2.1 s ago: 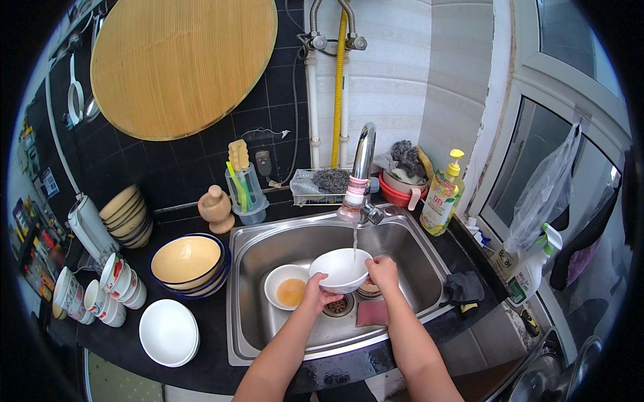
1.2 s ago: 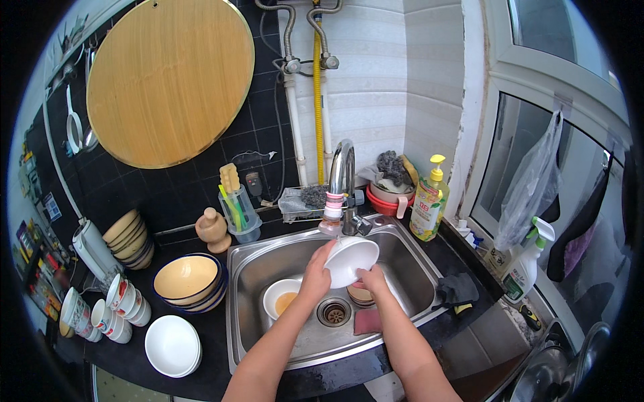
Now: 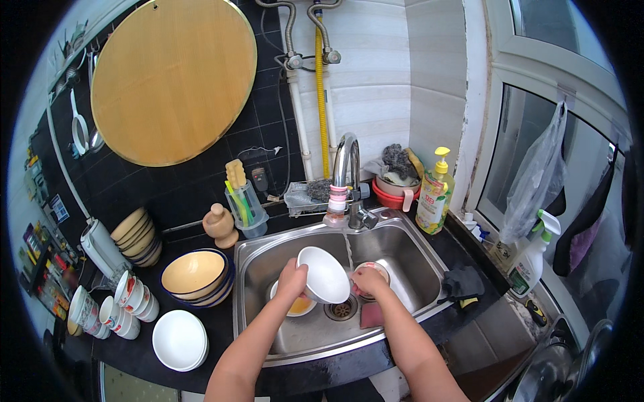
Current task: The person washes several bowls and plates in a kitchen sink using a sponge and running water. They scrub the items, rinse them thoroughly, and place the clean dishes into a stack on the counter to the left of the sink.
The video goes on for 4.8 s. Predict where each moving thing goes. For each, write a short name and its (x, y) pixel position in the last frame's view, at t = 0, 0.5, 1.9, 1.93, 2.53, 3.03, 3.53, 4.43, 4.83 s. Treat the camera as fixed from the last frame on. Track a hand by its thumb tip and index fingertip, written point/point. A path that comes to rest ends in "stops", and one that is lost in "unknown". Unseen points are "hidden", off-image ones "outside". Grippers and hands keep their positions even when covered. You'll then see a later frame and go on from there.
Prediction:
white shallow bowl: (324, 274) (296, 271) (167, 338) (168, 339) (176, 337) stops
white bowl with faint floral print: (296, 301) (296, 301) (296, 301) (296, 301) (296, 301) (293, 293) (310, 285) (344, 263) (344, 262)
left hand: (305, 268)/(302, 264) (286, 288)/(280, 248) (152, 346)/(152, 333) (153, 347)/(153, 334) (161, 341)/(156, 329) (154, 333)/(144, 319) (176, 319)/(172, 306) (316, 262)/(329, 258) (328, 266)/(328, 260)
right hand: (350, 275)/(353, 283) (351, 277)/(353, 275) (350, 287)/(350, 283) (350, 288)/(349, 284) (327, 303)/(325, 295) (309, 316)/(313, 310) (321, 284)/(323, 282) (377, 246)/(359, 248) (375, 249)/(362, 256)

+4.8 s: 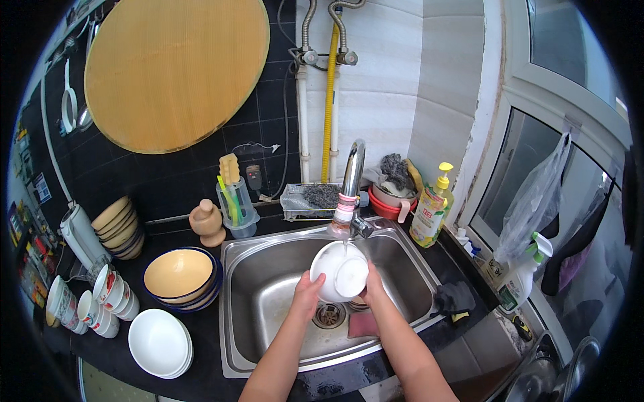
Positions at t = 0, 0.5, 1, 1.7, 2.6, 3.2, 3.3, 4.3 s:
left hand: (322, 274)/(322, 267) (334, 281)/(329, 273) (329, 277)/(327, 273) (312, 273)/(320, 271) (360, 262)/(360, 249) (357, 277)/(359, 259) (344, 280)/(335, 257) (323, 275)/(330, 268)
right hand: (369, 259)/(354, 265) (338, 269)/(331, 261) (359, 256)/(357, 250) (360, 256)/(356, 265) (362, 262)/(354, 261) (367, 261)/(359, 257) (372, 261)/(362, 256) (378, 263)/(364, 258)

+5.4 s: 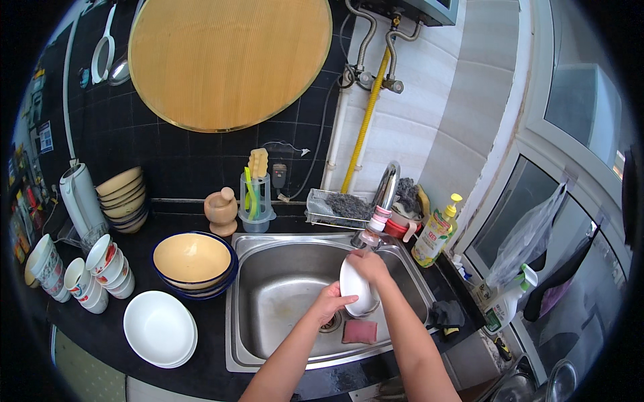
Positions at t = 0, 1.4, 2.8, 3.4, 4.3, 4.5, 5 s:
white bowl with faint floral print: (357, 286) (342, 274) (340, 283) (313, 267) (157, 307) (165, 316) (171, 320)
left hand: (356, 298)/(355, 283) (329, 286)/(324, 275) (331, 287)/(321, 266) (303, 290)/(304, 258) (123, 309)/(128, 298) (132, 319)/(134, 307) (142, 317)/(134, 308)
right hand: (351, 257)/(356, 255) (346, 301)/(346, 296) (351, 298)/(348, 294) (344, 301)/(342, 291) (274, 285)/(272, 278) (254, 273)/(257, 271) (220, 259)/(228, 266)

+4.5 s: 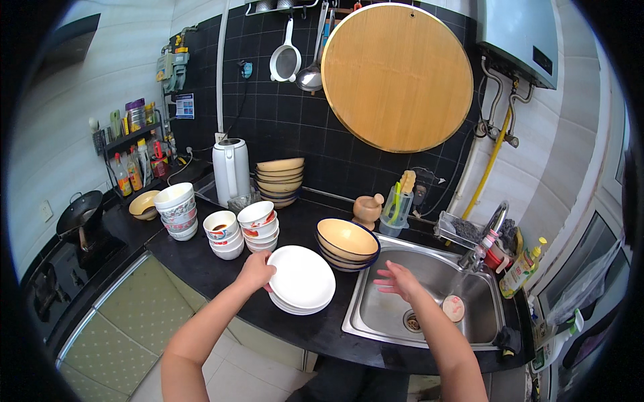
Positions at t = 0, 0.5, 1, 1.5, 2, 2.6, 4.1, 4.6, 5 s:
stack of blue-rimmed beige bowls: (347, 244) (347, 245) (336, 228) (329, 209) (330, 205) (330, 216) (435, 203) (427, 212) (385, 219)
left hand: (273, 270)/(276, 262) (280, 271)/(275, 263) (286, 262)/(274, 260) (306, 235)/(300, 223) (327, 226)/(307, 206) (308, 219)/(303, 220) (395, 223)/(401, 191) (392, 224)/(392, 202) (355, 217)/(350, 211)
right hand: (389, 262)/(386, 264) (367, 245)/(365, 253) (351, 238)/(352, 235) (345, 214)/(357, 213) (346, 211)/(360, 204) (344, 234)/(343, 230) (446, 230)/(456, 216) (439, 236)/(444, 229) (403, 240)/(406, 235)

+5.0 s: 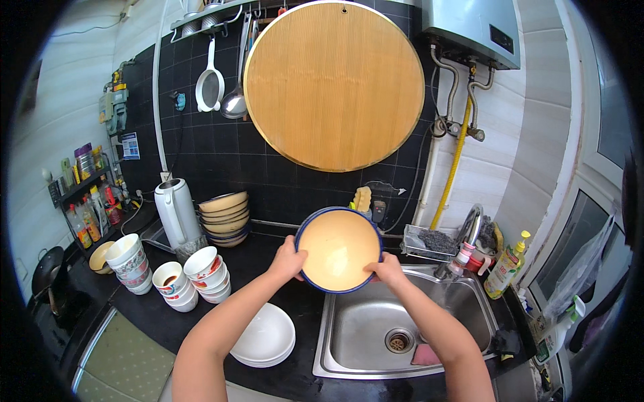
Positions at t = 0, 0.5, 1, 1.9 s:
stack of blue-rimmed beige bowls: (338, 250) (277, 246) (276, 235) (277, 236)
left hand: (305, 252)/(300, 245) (253, 253)/(253, 252) (261, 244)/(263, 247) (238, 304)/(217, 304)
right hand: (365, 267)/(368, 259) (319, 248)/(318, 257) (340, 262)/(335, 265) (283, 325)/(294, 336)

